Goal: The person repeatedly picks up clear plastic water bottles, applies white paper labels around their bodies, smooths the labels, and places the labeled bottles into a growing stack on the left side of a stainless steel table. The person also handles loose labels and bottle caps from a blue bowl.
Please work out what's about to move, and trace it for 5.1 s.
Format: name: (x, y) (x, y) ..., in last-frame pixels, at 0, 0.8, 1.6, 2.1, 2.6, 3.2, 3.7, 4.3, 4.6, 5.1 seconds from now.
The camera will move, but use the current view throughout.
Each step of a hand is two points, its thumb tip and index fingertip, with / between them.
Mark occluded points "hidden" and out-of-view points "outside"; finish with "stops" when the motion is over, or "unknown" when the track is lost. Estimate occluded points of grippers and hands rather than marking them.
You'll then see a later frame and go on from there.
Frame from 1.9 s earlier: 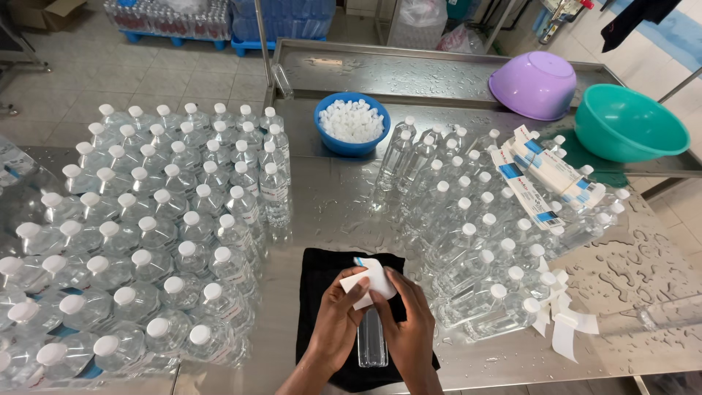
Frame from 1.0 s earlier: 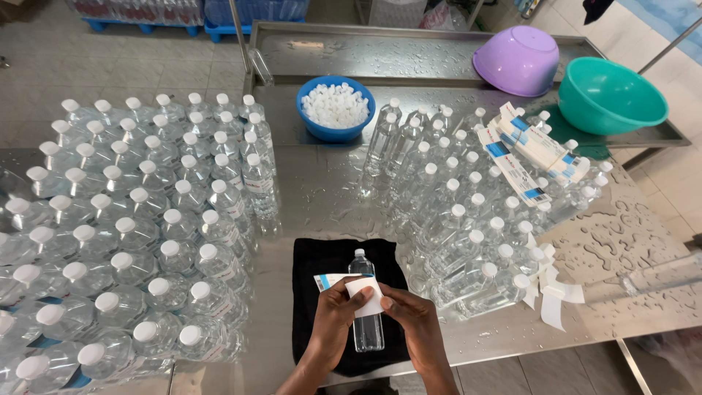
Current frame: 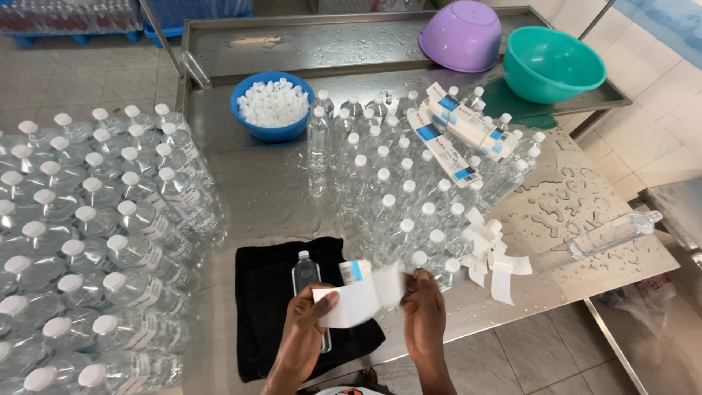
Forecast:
white and blue printed label: (351, 298) (417, 309) (440, 309) (425, 313) (355, 302) (387, 302) (348, 328) (348, 322) (431, 324) (569, 317)
white backing paper strip: (388, 285) (427, 274) (434, 296) (500, 265) (507, 239) (511, 244) stops
left hand: (333, 299)/(337, 301) (407, 321)/(400, 323) (433, 316)/(429, 316) (387, 336)/(385, 337) (345, 313)/(345, 304) (379, 297)/(365, 273) (344, 320)/(350, 308) (337, 312)/(341, 308) (389, 271)/(388, 282) (521, 206)/(533, 195)
right hand: (425, 282)/(416, 282) (448, 288)/(459, 283) (455, 302)/(443, 296) (544, 256)/(537, 257) (522, 235)/(536, 222) (406, 305)/(404, 305) (354, 318)/(351, 321) (359, 322)/(354, 323) (455, 342)/(450, 333) (613, 327)/(605, 322)

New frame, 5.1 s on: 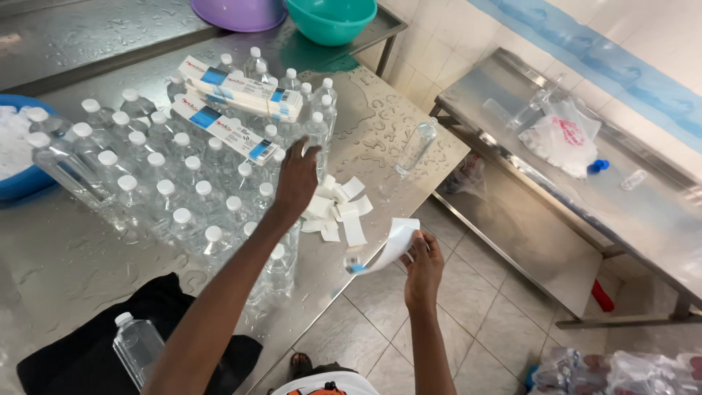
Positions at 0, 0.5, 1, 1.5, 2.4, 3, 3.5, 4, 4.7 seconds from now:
clear plastic water bottle: (143, 353) (143, 353) (143, 353) (143, 353) (143, 353) (143, 353) (146, 375) (95, 360) (110, 368)
white and blue printed label: (389, 247) (257, 248) outside (131, 382) (127, 346) (129, 345) (132, 345) (100, 351) (116, 376)
left hand: (317, 165)/(323, 150) (257, 318)/(244, 302) outside outside (83, 368)/(107, 367) (89, 370)/(103, 370) (92, 361)/(122, 372) (42, 365)/(73, 341) (142, 384)/(83, 354)
right hand: (418, 239)/(415, 236) (287, 255)/(284, 261) outside (154, 362)/(177, 350) (139, 327)/(156, 325) (140, 326)/(158, 325) (140, 331)/(161, 329) (118, 313)/(107, 318) (151, 387)/(168, 347)

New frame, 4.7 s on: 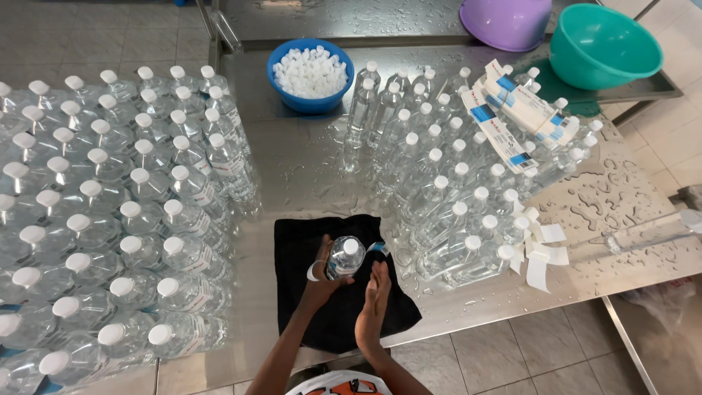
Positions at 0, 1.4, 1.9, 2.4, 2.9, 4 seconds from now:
clear plastic water bottle: (344, 259) (342, 260) (340, 256) (342, 255) (348, 256) (418, 267)
white and blue printed label: (343, 267) (341, 268) (344, 266) (346, 262) (346, 261) (402, 232)
left hand: (358, 284)/(330, 239) (348, 316)/(348, 300) (366, 289)/(333, 271) (353, 278)/(327, 256) (337, 263)/(336, 242) (373, 322)/(374, 282)
right hand: (373, 290)/(386, 269) (355, 285)/(349, 258) (334, 292)/(344, 255) (362, 284)/(368, 248) (324, 274)/(335, 240) (440, 289)/(415, 303)

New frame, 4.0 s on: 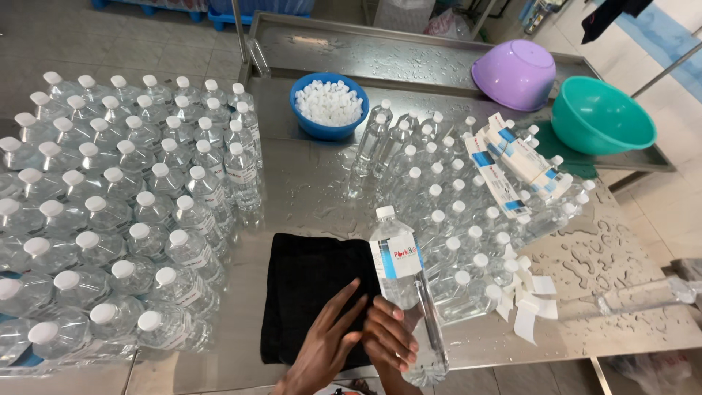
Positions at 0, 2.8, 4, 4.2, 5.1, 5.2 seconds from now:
clear plastic water bottle: (445, 290) (445, 290) (435, 298) (436, 298) (331, 293) (317, 290)
white and blue printed label: (495, 176) (495, 176) (495, 176) (495, 181) (513, 182) (508, 188)
left hand: (359, 340)/(364, 303) (445, 314)/(438, 289) (444, 315)/(421, 281) (446, 318)/(425, 281) (338, 293)/(322, 291) (328, 291)/(303, 300)
right hand: (427, 317)/(401, 326) outside (515, 228)/(508, 220) (515, 226)/(513, 223) (566, 210)/(565, 204) (562, 214)/(562, 208)

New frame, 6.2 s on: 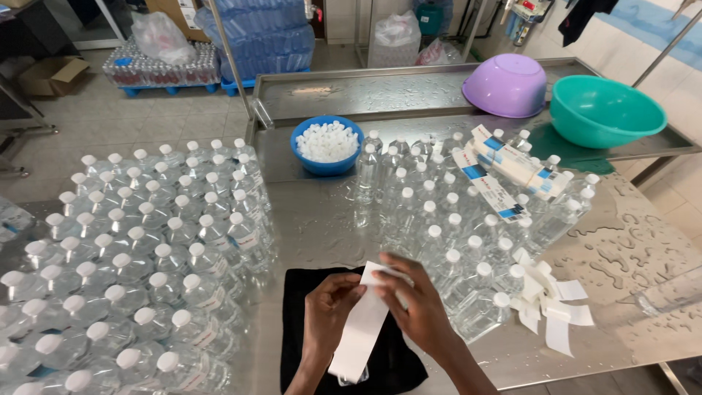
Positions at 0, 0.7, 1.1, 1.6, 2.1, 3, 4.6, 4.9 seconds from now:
white and blue printed label: (362, 320) (349, 308) (379, 307) (420, 285) (403, 280) (365, 292) (455, 349) (407, 314)
white backing paper strip: hidden hidden (510, 267) (550, 267) hidden hidden hidden hidden
white backing paper strip: hidden hidden hidden hidden hidden hidden (602, 288) (556, 282)
left hand: (365, 294)/(362, 285) (354, 298)/(354, 289) (375, 295)/(372, 279) (404, 277)/(403, 273) (401, 294)/(394, 284) (368, 304)/(371, 299) (428, 368)/(424, 362) (393, 324)/(383, 310)
right hand: (378, 297)/(375, 277) (363, 296)/(358, 288) (521, 289)/(520, 267) (568, 263)/(569, 254) (418, 304)/(411, 285) (385, 305)/(375, 298) (648, 294)/(636, 295) (597, 262)/(595, 259)

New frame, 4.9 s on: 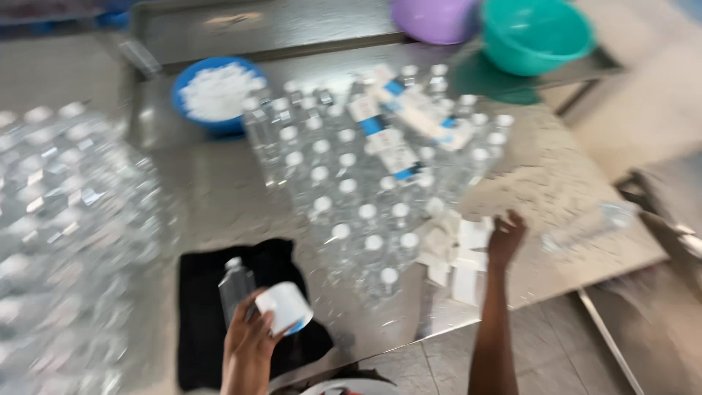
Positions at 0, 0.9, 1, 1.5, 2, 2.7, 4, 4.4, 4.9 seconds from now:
clear plastic water bottle: (238, 298) (238, 298) (238, 298) (238, 298) (238, 298) (238, 298) (242, 291) (238, 270) (244, 282)
white and blue printed label: (284, 307) (244, 281) (247, 278) (241, 296) (246, 280) (249, 277) (248, 273) (244, 270) (248, 291)
left hand: (270, 320)/(267, 300) (215, 344)/(221, 329) (230, 339)/(250, 333) (213, 311)/(223, 307) (217, 293)/(224, 295) (219, 288)/(225, 291) (225, 276)/(231, 277) (230, 267)/(228, 270) (230, 281)/(234, 270)
right hand: (512, 221)/(510, 217) (277, 286)/(278, 279) (271, 282)/(270, 283) (262, 292)/(268, 295) (266, 270)/(274, 278) (270, 268)/(274, 276) (268, 258)/(271, 265) (267, 244)/(263, 242) (273, 262)/(269, 255)

